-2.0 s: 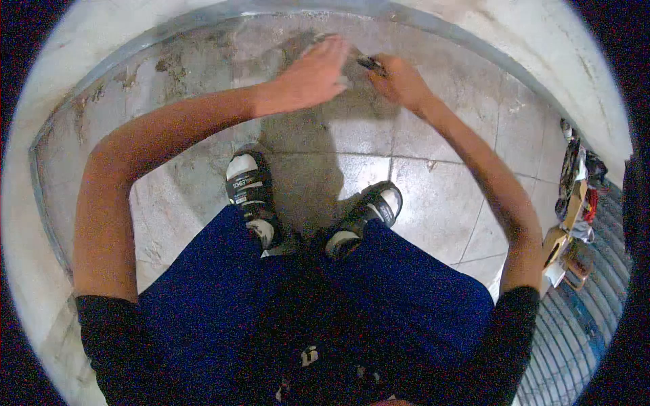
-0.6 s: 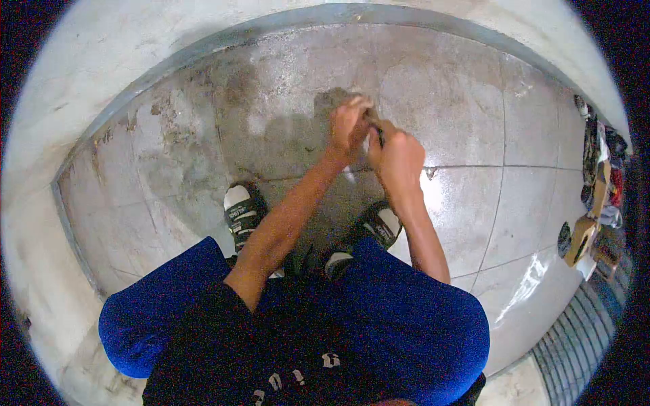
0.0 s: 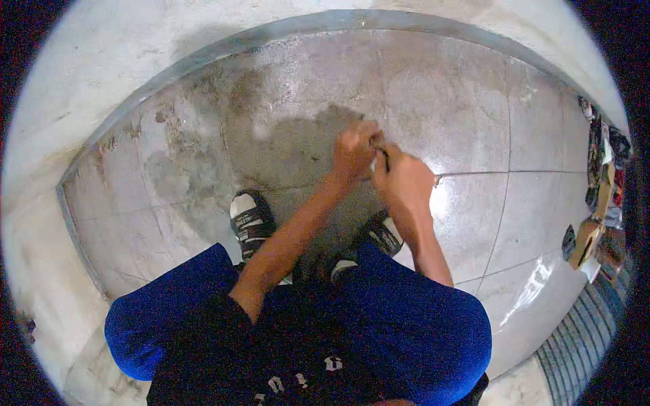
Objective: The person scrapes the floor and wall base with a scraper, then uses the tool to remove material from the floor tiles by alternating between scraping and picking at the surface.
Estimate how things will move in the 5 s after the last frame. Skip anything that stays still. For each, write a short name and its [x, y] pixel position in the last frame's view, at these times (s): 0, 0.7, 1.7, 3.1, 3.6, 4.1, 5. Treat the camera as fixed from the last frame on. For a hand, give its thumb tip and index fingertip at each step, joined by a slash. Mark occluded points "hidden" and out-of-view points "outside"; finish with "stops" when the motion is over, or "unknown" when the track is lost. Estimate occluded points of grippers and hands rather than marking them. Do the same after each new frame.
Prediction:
metal scraper with black handle: [378, 145] [393, 173] [357, 157] [313, 215] [265, 208] [227, 172] [339, 110]
left hand: [372, 138]/[372, 128] [390, 166]/[393, 157] [356, 147]/[357, 137] [158, 176]/[158, 155] [186, 113]/[185, 110] [217, 99]/[211, 95] [166, 169]/[164, 160]
right hand: [379, 155]/[383, 151] [396, 186]/[399, 183] [358, 171]/[363, 168] [334, 232]/[325, 218] [278, 232]/[277, 215] [239, 192]/[236, 176] [349, 127]/[355, 119]

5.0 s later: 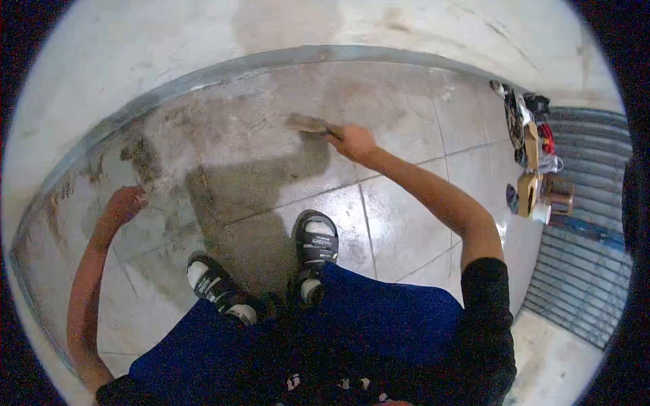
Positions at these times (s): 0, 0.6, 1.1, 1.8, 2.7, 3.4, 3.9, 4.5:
metal scraper with black handle: [318, 127] [377, 85] [239, 82] [192, 96] [230, 67] [258, 78] [268, 76] [349, 93]
left hand: [145, 204]/[141, 196] [139, 222]/[135, 213] [138, 255]/[133, 246] [161, 266]/[154, 252] [159, 266]/[151, 252] [159, 267]/[152, 252] [162, 258]/[155, 243] [336, 97]/[330, 76]
right hand: [330, 139]/[331, 133] [388, 92]/[387, 87] [256, 81]/[257, 75] [204, 88]/[206, 84] [240, 70]/[241, 63] [280, 76]/[280, 73] [286, 72]/[294, 69] [364, 91]/[364, 98]

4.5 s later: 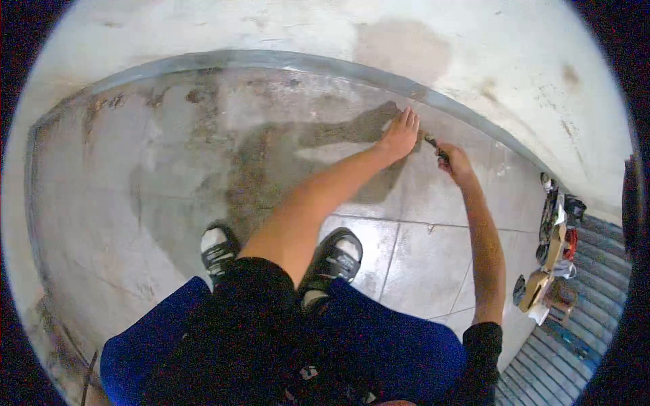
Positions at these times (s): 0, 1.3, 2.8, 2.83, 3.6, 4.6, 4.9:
metal scraper with black handle: [427, 138] [415, 122] [297, 85] [299, 84] [286, 76] [193, 89] [208, 70]
left hand: [413, 136]/[416, 115] [218, 174]/[222, 152] [179, 234]/[178, 213] [180, 234]/[178, 213] [188, 231]/[185, 208] stops
right hand: [440, 142]/[437, 148] [432, 125]/[430, 127] [312, 76]/[317, 82] [313, 76]/[318, 81] [288, 68]/[304, 68] [193, 80]/[199, 75] [211, 64]/[217, 60]

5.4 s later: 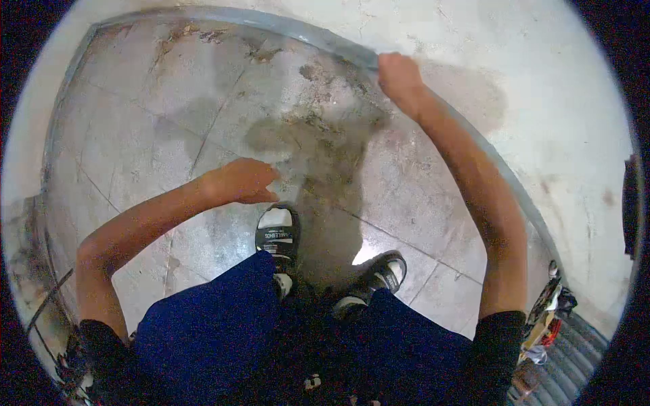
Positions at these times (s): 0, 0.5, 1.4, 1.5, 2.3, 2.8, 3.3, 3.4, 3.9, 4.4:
metal scraper with black handle: [375, 69] [384, 107] [403, 119] [407, 124] [383, 139] [396, 134] [399, 154] [402, 160] [406, 160] [410, 150]
left hand: [275, 203]/[273, 178] [290, 211]/[284, 185] [296, 212]/[290, 192] [301, 212]/[296, 193] [301, 215]/[300, 194] [304, 209]/[306, 184] [302, 207]/[302, 183] [309, 209]/[308, 187] [302, 210]/[299, 188] [301, 208]/[301, 186]
right hand: [384, 73]/[385, 66] [390, 123]/[387, 104] [402, 139]/[408, 127] [404, 146]/[410, 136] [387, 155]/[390, 138] [403, 155]/[402, 137] [403, 176]/[404, 158] [404, 182]/[409, 163] [411, 195]/[414, 171] [414, 171]/[416, 155]

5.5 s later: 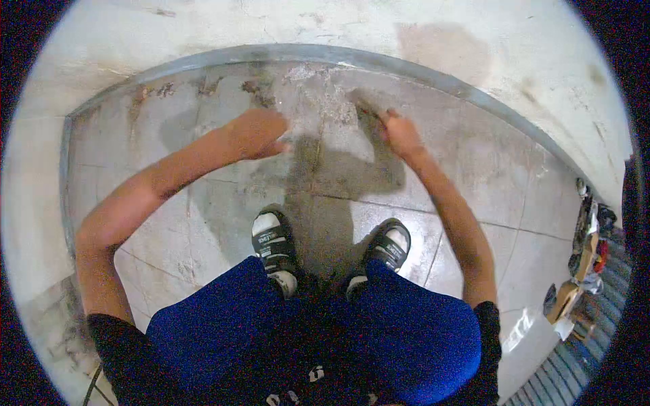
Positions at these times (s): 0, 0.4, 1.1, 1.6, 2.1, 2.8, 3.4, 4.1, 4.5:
metal scraper with black handle: [374, 110] [374, 136] [378, 137] [378, 135] [378, 108] [381, 122] [386, 121] [385, 115] [395, 131]
left hand: [283, 150]/[277, 131] [361, 142]/[369, 112] [382, 138]/[384, 127] [387, 134]/[382, 133] [382, 108]/[386, 98] [385, 118]/[385, 114] [394, 123]/[388, 115] [389, 112]/[390, 104] [385, 128]/[397, 113]
right hand: [383, 124]/[376, 103] [383, 162]/[385, 143] [375, 148]/[380, 143] [371, 135]/[377, 133] [378, 120]/[384, 109] [378, 131]/[381, 124] [385, 123]/[386, 123] [387, 118]/[389, 114] [402, 141]/[399, 142]

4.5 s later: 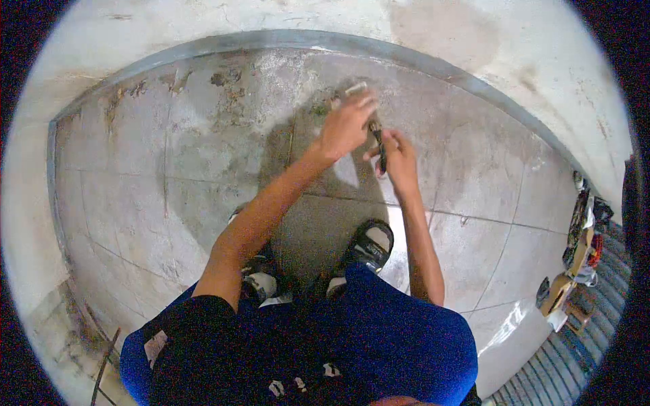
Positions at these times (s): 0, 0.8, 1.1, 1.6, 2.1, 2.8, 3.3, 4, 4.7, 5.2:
metal scraper with black handle: [373, 122] [368, 111] [365, 95] [362, 96] [362, 74] [370, 131] [369, 100] [386, 124] [396, 107] [371, 112]
left hand: [361, 119]/[375, 101] [367, 118]/[366, 108] [371, 106]/[372, 105] [369, 105]/[366, 98] [360, 77]/[359, 76] [368, 123]/[369, 120] [372, 104]/[370, 97] [389, 124]/[384, 124] [394, 109]/[391, 106] [376, 107]/[373, 105]
right hand: [380, 134]/[377, 135] [367, 117]/[369, 116] [364, 97]/[367, 101] [365, 100]/[367, 107] [358, 74]/[365, 77] [360, 137]/[369, 134] [365, 107]/[371, 112] [384, 120]/[389, 121] [396, 108]/[400, 109] [370, 115]/[377, 113]

